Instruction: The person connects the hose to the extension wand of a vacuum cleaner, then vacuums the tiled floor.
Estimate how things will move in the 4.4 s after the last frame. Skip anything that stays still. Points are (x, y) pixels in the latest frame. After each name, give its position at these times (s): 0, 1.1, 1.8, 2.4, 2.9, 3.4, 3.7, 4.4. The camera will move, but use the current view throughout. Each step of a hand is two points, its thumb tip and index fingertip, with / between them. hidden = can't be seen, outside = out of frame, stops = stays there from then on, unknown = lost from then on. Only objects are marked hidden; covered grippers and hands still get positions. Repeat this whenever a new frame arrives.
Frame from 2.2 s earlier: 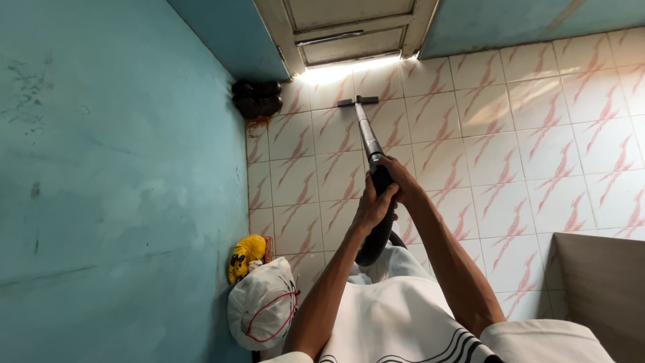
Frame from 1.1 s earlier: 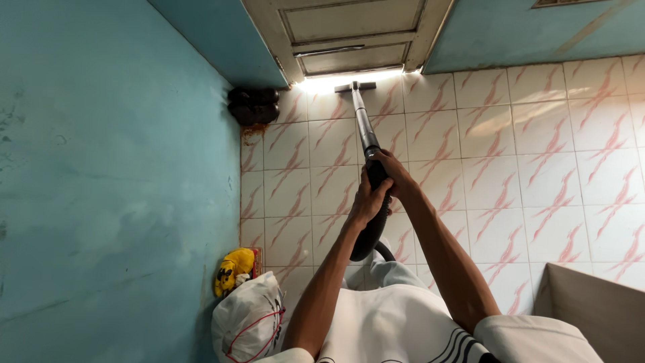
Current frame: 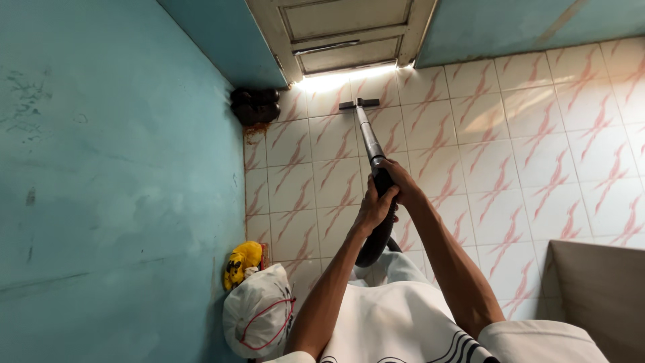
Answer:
vacuum wand with floor nozzle and black hose: (376, 156) (398, 145) (401, 104) (400, 134) (397, 176) (393, 171) (401, 148) (417, 101)
left hand: (398, 187)/(380, 174) (419, 176)/(400, 163) (422, 129)/(402, 123) (421, 164)/(405, 159) (417, 212)/(398, 196) (413, 205)/(395, 191) (422, 181)/(402, 169) (442, 123)/(423, 119)
right hand: (380, 162)/(376, 163) (398, 157)/(398, 151) (401, 116)/(402, 113) (401, 144)/(398, 141) (399, 185)/(396, 183) (395, 179)/(392, 177) (401, 159)/(399, 155) (417, 112)/(413, 110)

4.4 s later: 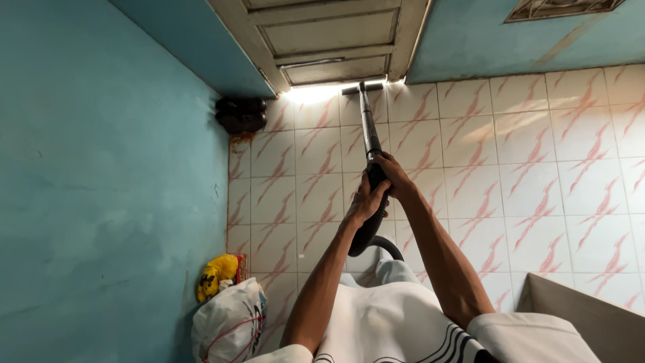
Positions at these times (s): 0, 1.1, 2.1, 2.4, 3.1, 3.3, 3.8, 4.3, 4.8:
vacuum wand with floor nozzle and black hose: (373, 149) (372, 199) (396, 171) (401, 151) (415, 171) (416, 190) (414, 229) (415, 203) (422, 158)
left hand: (389, 181)/(376, 171) (385, 241)/(375, 222) (409, 210)/(396, 191) (416, 186)/(401, 171) (435, 209)/(418, 193) (434, 229)/(418, 212) (432, 273)/(414, 248) (436, 248)/(416, 222) (444, 198)/(422, 181)
right hand: (374, 158)/(375, 152) (378, 206)/(374, 202) (396, 181)/(394, 175) (401, 161)/(402, 154) (415, 179)/(411, 176) (415, 195)/(413, 193) (415, 234)/(411, 227) (416, 211)/(412, 205) (423, 173)/(421, 164)

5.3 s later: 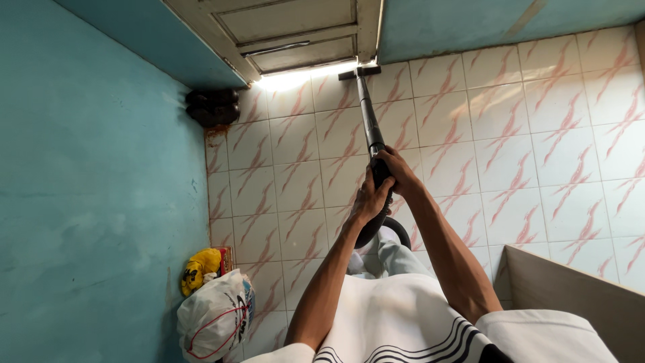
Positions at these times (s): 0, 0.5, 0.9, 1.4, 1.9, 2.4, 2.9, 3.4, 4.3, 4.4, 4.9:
vacuum wand with floor nozzle and black hose: (375, 139) (382, 183) (397, 213) (403, 199) (407, 150) (409, 127) (410, 165) (406, 198) (407, 135) (409, 129) (413, 124)
left hand: (392, 179)/(374, 162) (398, 224)/(385, 208) (410, 257)/(399, 237) (418, 245)/(401, 217) (425, 193)/(409, 177) (429, 166)/(412, 154) (427, 207)/(413, 193) (421, 244)/(405, 222) (425, 175)/(409, 162) (428, 168)/(410, 153) (434, 161)/(418, 156)
right hand: (378, 155)/(379, 146) (383, 191)/(383, 184) (396, 217)/(392, 213) (403, 209)/(400, 201) (407, 167)/(408, 157) (409, 145)/(411, 136) (410, 178)/(409, 169) (405, 208)/(403, 201) (406, 155)/(411, 144) (408, 148)/(413, 139) (412, 141)/(419, 129)

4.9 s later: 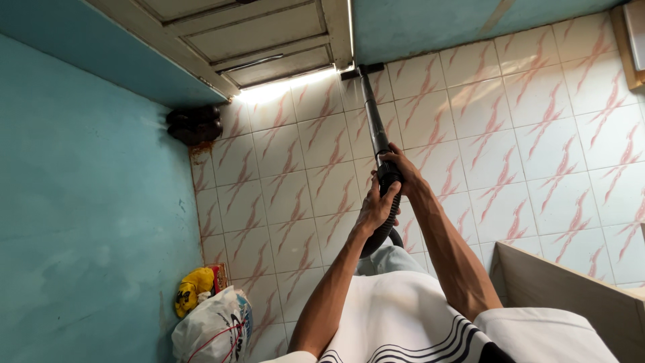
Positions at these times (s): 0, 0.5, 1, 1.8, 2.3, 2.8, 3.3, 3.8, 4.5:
vacuum wand with floor nozzle and black hose: (380, 142) (395, 187) (405, 222) (446, 152) (453, 126) (460, 162) (453, 203) (448, 179) (454, 123)
left hand: (399, 183)/(387, 175) (412, 231)/(405, 224) (420, 277)/(405, 258) (479, 195)/(442, 182) (490, 165)/(458, 154) (494, 204)/(470, 194) (488, 252)/(459, 234) (482, 224)/(456, 211) (491, 157)/(456, 151)
right hand: (382, 157)/(390, 143) (396, 191)/(395, 178) (409, 226)/(413, 209) (448, 164)/(445, 149) (452, 141)/(449, 128) (458, 174)/(453, 160) (454, 211)/(450, 196) (450, 190)/(447, 175) (455, 138)/(451, 125)

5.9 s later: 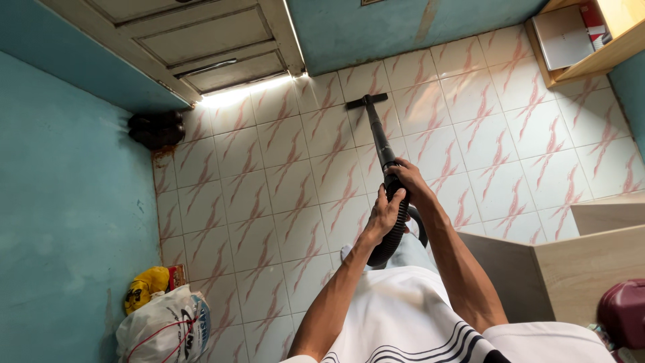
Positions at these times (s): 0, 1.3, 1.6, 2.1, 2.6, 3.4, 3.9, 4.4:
vacuum wand with floor nozzle and black hose: (387, 157) (416, 87) (420, 112) (419, 145) (416, 130) (416, 76) (422, 100) (436, 136)
left hand: (403, 190)/(398, 189) (452, 107)/(428, 108) (453, 136)/(431, 136) (453, 174)/(433, 173) (451, 160)/(429, 156) (451, 94)/(428, 99) (457, 122)/(437, 127) (472, 168)/(450, 163)
right hand: (389, 170)/(393, 160) (417, 105)/(415, 98) (421, 126)/(419, 118) (422, 156)/(420, 147) (420, 145)/(418, 136) (419, 94)/(416, 89) (423, 117)/(421, 110) (439, 151)/(436, 142)

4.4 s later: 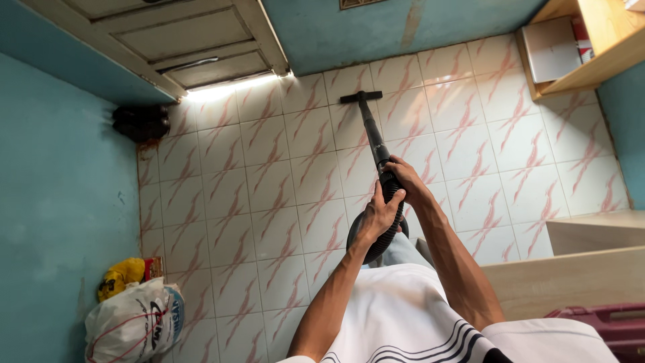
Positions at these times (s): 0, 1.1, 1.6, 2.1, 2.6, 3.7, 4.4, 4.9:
vacuum wand with floor nozzle and black hose: (380, 153) (409, 106) (418, 82) (418, 109) (418, 139) (410, 83) (422, 103) (429, 140)
left hand: (403, 190)/(389, 182) (434, 135)/(419, 134) (447, 105)/(419, 106) (451, 137)/(429, 137) (450, 171)/(427, 164) (440, 104)/(423, 108) (454, 128)/(437, 129) (463, 175)/(429, 166)
right hand: (385, 167)/(389, 157) (411, 126)/(410, 118) (420, 100)/(417, 94) (421, 124)/(419, 116) (421, 150)/(416, 143) (414, 102)/(412, 96) (424, 119)/(421, 112) (426, 139)/(423, 134)

